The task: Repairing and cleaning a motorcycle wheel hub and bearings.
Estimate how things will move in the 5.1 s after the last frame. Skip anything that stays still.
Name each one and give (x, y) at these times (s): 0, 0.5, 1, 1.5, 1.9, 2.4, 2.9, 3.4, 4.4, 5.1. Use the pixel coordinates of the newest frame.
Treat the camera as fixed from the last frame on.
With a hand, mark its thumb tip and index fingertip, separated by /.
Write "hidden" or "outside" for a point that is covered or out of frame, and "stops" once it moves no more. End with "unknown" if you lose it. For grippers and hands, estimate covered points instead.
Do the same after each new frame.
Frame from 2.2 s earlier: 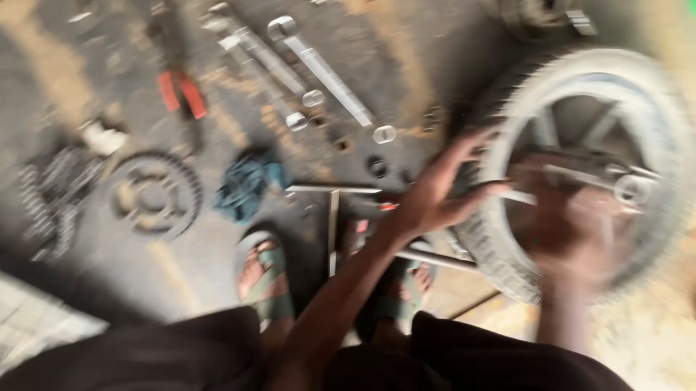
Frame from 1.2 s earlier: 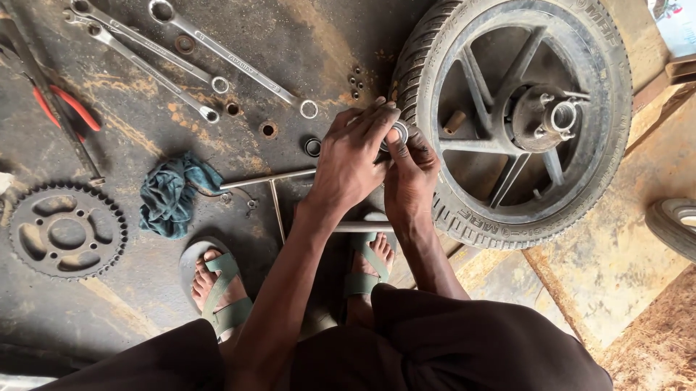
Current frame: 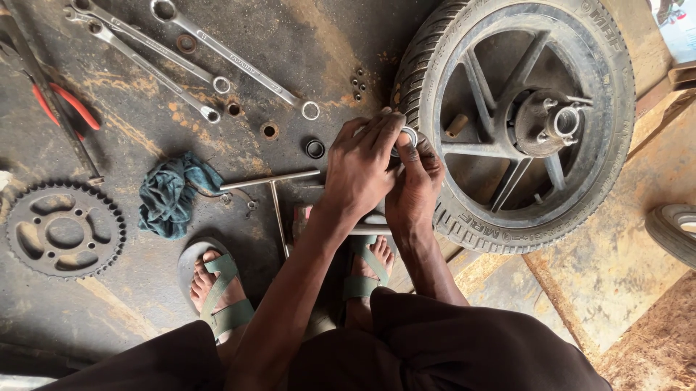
steel ball bearing: (403, 140) (405, 139) (403, 139) (402, 147) (387, 152) (368, 157) (348, 162) (346, 174) (368, 167) (400, 172)
blue rag: (176, 195) (176, 195) (176, 195) (176, 195) (176, 195) (170, 204) (174, 188) (207, 129) (345, 130) (364, 156)
left hand: (396, 153)/(398, 115) (399, 151)/(398, 113) (398, 152)/(398, 112) (408, 164)/(397, 120) (357, 175)/(318, 91) (199, 165)/(168, 164) (157, 158)/(162, 153) (167, 112)/(158, 101) (335, 126)/(329, 114) (400, 175)/(379, 130)
right hand: (404, 141)/(399, 133) (407, 139)/(402, 130) (405, 138)/(399, 130) (418, 144)/(393, 120) (435, 170)/(414, 151) (458, 173)/(447, 147) (367, 174)/(358, 143) (357, 194)/(362, 142) (362, 187)/(408, 125) (388, 189)/(461, 132)

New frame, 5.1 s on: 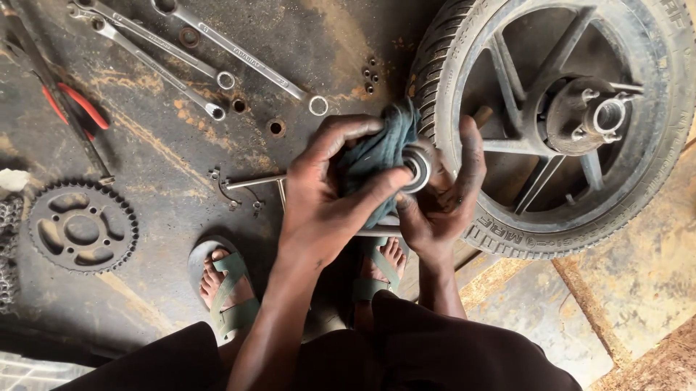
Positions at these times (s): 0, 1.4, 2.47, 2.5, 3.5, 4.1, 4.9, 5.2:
steel ball bearing: (412, 169) (446, 199) (389, 105) stops
blue rag: (377, 152) (330, 143) (339, 142) (349, 144) (695, 173) (682, 125) (650, 144) (648, 160)
left hand: (401, 176)/(379, 128) (309, 117)/(312, 112) (303, 117)/(306, 101) (314, 122)/(318, 104) (418, 141)/(416, 121) (428, 111)/(431, 101) (421, 93)/(420, 87) (400, 84)/(398, 84)
right hand: (394, 189)/(476, 128) (431, 224)/(522, 150) (355, 163)/(359, 135) (358, 161)/(356, 134) (640, 197)/(661, 184) (605, 157)/(641, 117) (651, 135)/(671, 139) (633, 157)/(661, 128)

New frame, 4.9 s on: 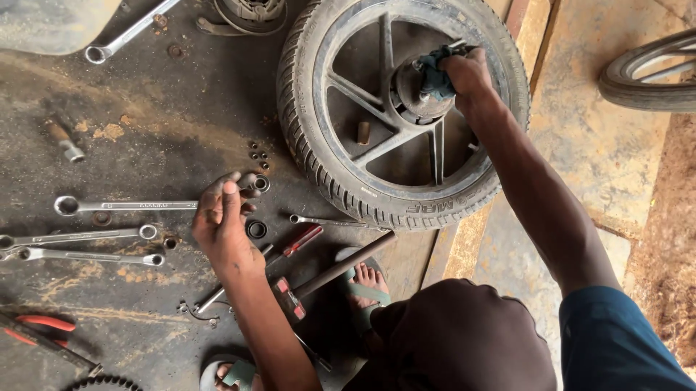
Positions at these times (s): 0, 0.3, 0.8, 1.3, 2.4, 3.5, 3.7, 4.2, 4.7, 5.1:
blue rag: (438, 72) (442, 84) (429, 83) (434, 71) (483, 130) (434, 84) (428, 83) (415, 92) (432, 69) (424, 204)
left hand: (231, 181)/(234, 175) (214, 187)/(218, 185) (205, 191)/(208, 191) (202, 198)/(210, 193) (176, 209)/(183, 207) (187, 211)/(195, 208) (172, 215)/(178, 214) (171, 212)/(178, 210) (173, 213)/(183, 212) (182, 213)/(189, 209)
right hand: (440, 62)/(457, 53) (442, 85)/(441, 54) (439, 103)/(422, 74) (423, 111)/(427, 62) (475, 127)/(461, 121) (426, 106)/(438, 71) (434, 111)/(432, 62) (421, 100)/(420, 47) (431, 76)/(432, 58) (424, 203)/(427, 185)

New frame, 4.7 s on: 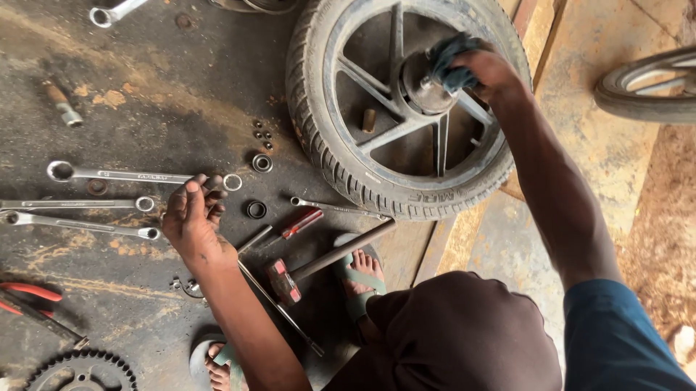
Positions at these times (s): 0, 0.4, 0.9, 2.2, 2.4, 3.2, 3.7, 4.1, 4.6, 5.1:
blue rag: (452, 63) (433, 196) (283, 203) (233, 219) (233, 219) (232, 226) (170, 251) (181, 238) (213, 218) (229, 216)
red-handled screwdriver: (293, 229) (293, 229) (293, 229) (293, 229) (293, 229) (293, 229) (293, 229) (326, 221) (438, 141) (452, 141)
left hand: (192, 181)/(201, 181) (200, 181)/(206, 180) (265, 185)/(269, 183) (191, 206)/(213, 208) (191, 208)/(211, 209) (191, 214)/(214, 214) (126, 258)/(133, 241) (130, 236)/(140, 225) (169, 201)/(175, 200) (189, 197)/(200, 199)
right hand: (451, 69)/(453, 52) (433, 195)/(438, 178) (350, 192)/(335, 168) (430, 83)/(459, 81) (429, 84)/(458, 90) (419, 101)/(443, 84) (297, 252)/(287, 225) (327, 233)/(320, 210) (438, 149)/(445, 135) (452, 137)/(452, 122)

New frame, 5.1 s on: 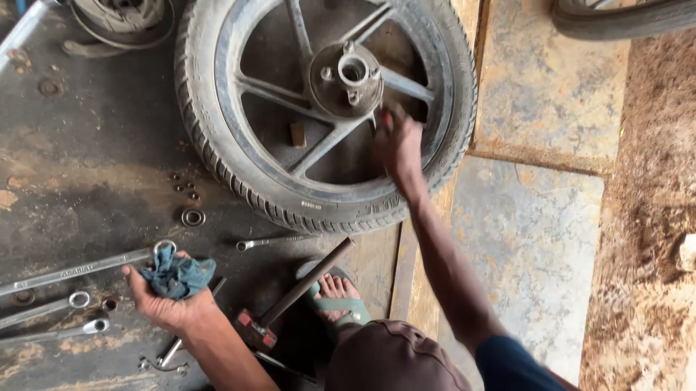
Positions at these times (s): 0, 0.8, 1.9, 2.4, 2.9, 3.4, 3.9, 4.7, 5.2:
blue rag: (176, 273) (172, 278) (300, 130) (266, 139) (232, 148) (199, 157) hidden hidden hidden
red-handled screwdriver: (386, 119) (385, 128) (388, 134) (442, 127) (433, 137) (397, 145) (328, 204) (247, 287) (211, 280)
round metal sprocket carrier hub with four studs: (346, 79) (346, 79) (346, 79) (368, 94) (431, 71) (209, 147) (155, 332) (187, 303) (213, 304)
left hand: (122, 271)/(137, 267) (119, 272)/(129, 267) (318, 114)/(303, 82) (364, 136)/(374, 64) (420, 82)/(447, 58) (245, 188)/(194, 126) (192, 346)/(131, 316) (213, 321)/(186, 287) (165, 343)/(168, 308)
right hand: (385, 115)/(380, 99) (383, 138)/(383, 124) (393, 142)/(389, 136) (444, 123)/(446, 117) (434, 127)/(437, 122) (404, 147)/(403, 136) (321, 212)/(323, 194) (244, 299)/(237, 283) (207, 300)/(198, 277)

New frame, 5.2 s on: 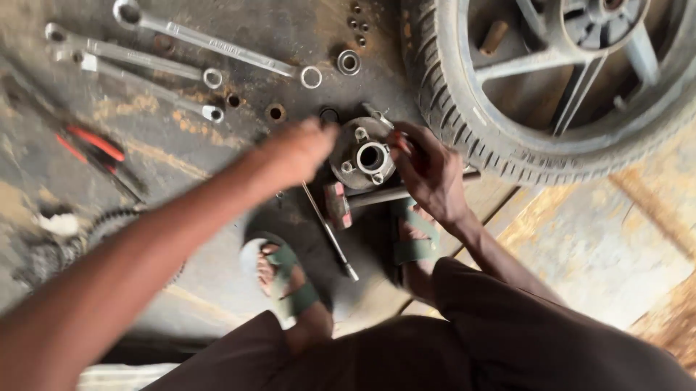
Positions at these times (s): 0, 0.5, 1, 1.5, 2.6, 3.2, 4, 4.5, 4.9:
blue rag: hidden (347, 104) (314, 214) hidden (340, 243) stops
red-handled screwdriver: (396, 135) (437, 221) (426, 237) (428, 234) (416, 231) (413, 216) (417, 208) (417, 199) (416, 191)
round metal sprocket carrier hub with four studs: (365, 154) (365, 154) (365, 154) (365, 154) (383, 177) (393, 177) (387, 176) (382, 170) (379, 172)
red-headed hammer with metal handle: (384, 195) (384, 195) (380, 190) (401, 223) (404, 230) stops
left hand: (310, 161)/(324, 131) (359, 127)/(349, 107) (359, 221)/(368, 199) (379, 242)/(382, 226) (388, 201)/(381, 150) (404, 202)/(398, 154) (374, 193)/(388, 152) (367, 188)/(373, 145) (369, 196)/(370, 147)
right hand: (397, 152)/(401, 126) (428, 241)/(441, 219) (419, 248)/(433, 234) (419, 246)/(431, 229) (412, 244)/(422, 221) (407, 231)/(422, 210) (410, 226)/(423, 208) (409, 228)/(424, 208) (410, 214)/(421, 194)

